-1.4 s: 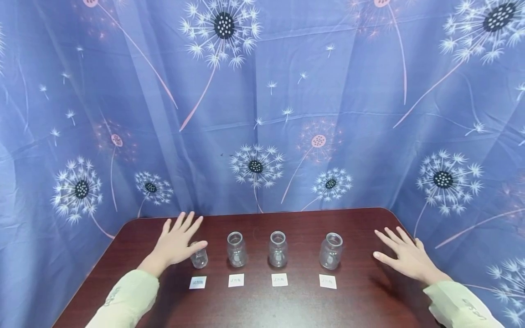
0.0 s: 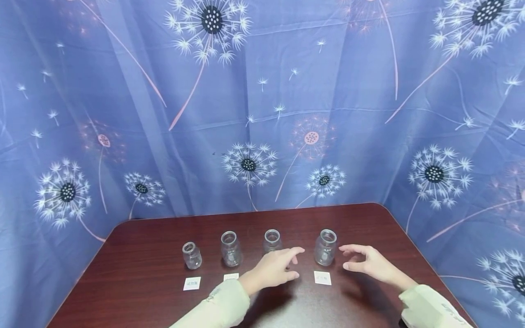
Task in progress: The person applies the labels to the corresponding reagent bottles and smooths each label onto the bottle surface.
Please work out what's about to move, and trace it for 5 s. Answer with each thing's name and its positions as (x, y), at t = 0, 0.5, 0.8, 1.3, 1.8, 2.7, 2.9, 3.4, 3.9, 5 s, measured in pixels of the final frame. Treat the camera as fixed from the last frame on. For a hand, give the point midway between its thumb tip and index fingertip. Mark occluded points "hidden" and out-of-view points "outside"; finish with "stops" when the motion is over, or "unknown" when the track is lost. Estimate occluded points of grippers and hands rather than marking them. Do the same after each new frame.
left hand: (305, 263) (314, 272) (318, 275) (321, 277) (320, 279) (321, 277) (320, 275) (320, 266) (317, 267) (322, 273)
right hand: (345, 258) (333, 271) (330, 276) (328, 278) (329, 279) (331, 277) (332, 274) (333, 269) (330, 272) (327, 272)

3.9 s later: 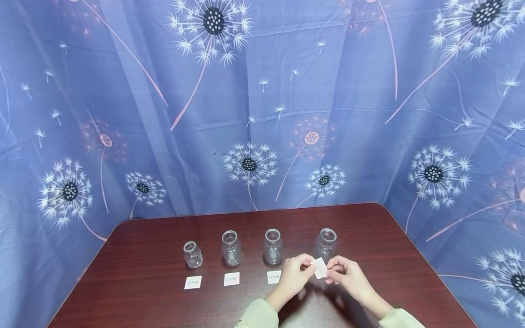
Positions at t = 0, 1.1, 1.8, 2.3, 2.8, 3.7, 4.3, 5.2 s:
white sticker label with writing: (319, 268) (324, 276) (324, 277) (324, 281) (325, 283) (335, 269) (344, 270) (340, 281)
pale blue label backing paper: hidden hidden hidden hidden hidden (327, 270) (329, 281) (328, 283)
left hand: (318, 266) (322, 272) (322, 270) (324, 274) (325, 277) (324, 268) (326, 278) (338, 272)
right hand: (330, 270) (327, 270) (328, 271) (329, 274) (329, 278) (343, 266) (351, 264) (341, 272)

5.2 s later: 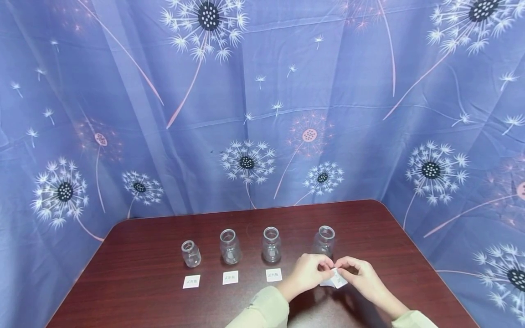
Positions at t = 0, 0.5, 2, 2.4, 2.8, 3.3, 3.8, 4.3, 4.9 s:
white sticker label with writing: (338, 279) (333, 272) (327, 255) stops
left hand: (337, 270) (331, 269) (322, 255) (322, 255) (323, 255) (323, 255) (321, 255) (320, 244) (324, 245)
right hand: (339, 269) (341, 267) (337, 255) (337, 255) (334, 247) (328, 241) stops

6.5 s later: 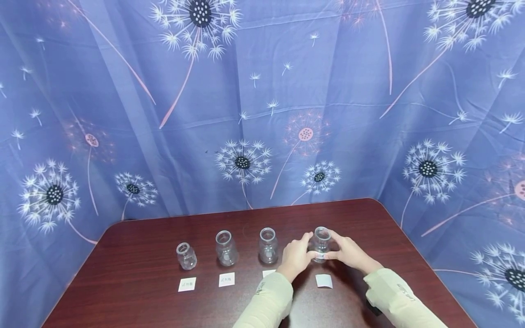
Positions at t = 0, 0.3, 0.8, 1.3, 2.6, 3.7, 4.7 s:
left hand: (319, 243) (319, 243) (310, 229) (286, 250) (268, 277) (268, 280) (267, 275)
right hand: (325, 243) (323, 244) (327, 230) (297, 241) (275, 275) (275, 277) (280, 270)

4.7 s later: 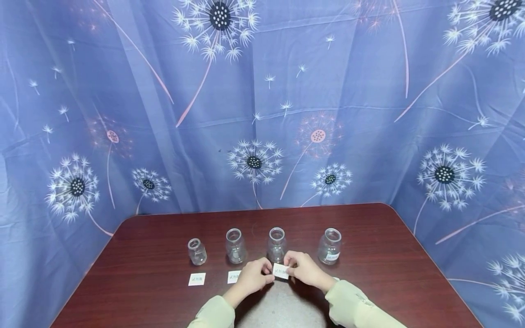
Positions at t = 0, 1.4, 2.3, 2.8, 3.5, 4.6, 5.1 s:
white sticker label with writing: (281, 271) (281, 267) (287, 274) (288, 277) (290, 281) (288, 282) (286, 270)
left hand: (276, 274) (279, 269) (286, 274) (288, 273) (290, 275) (288, 275) (279, 269)

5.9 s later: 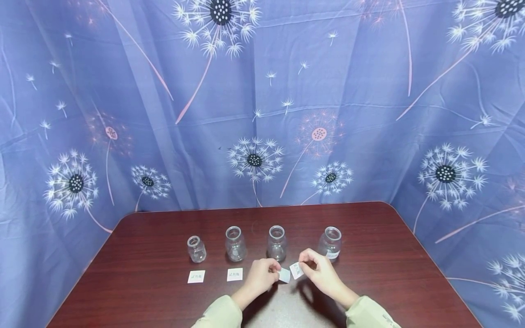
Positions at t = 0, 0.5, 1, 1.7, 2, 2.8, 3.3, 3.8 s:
white sticker label with writing: (296, 271) (295, 273) (295, 277) (286, 266) (283, 262) (278, 256) stops
left hand: (280, 273) (278, 271) (292, 272) (283, 268) (280, 265) (276, 257) stops
right hand: (302, 265) (301, 266) (298, 270) (295, 265) (291, 262) (287, 256) (289, 255) (287, 247)

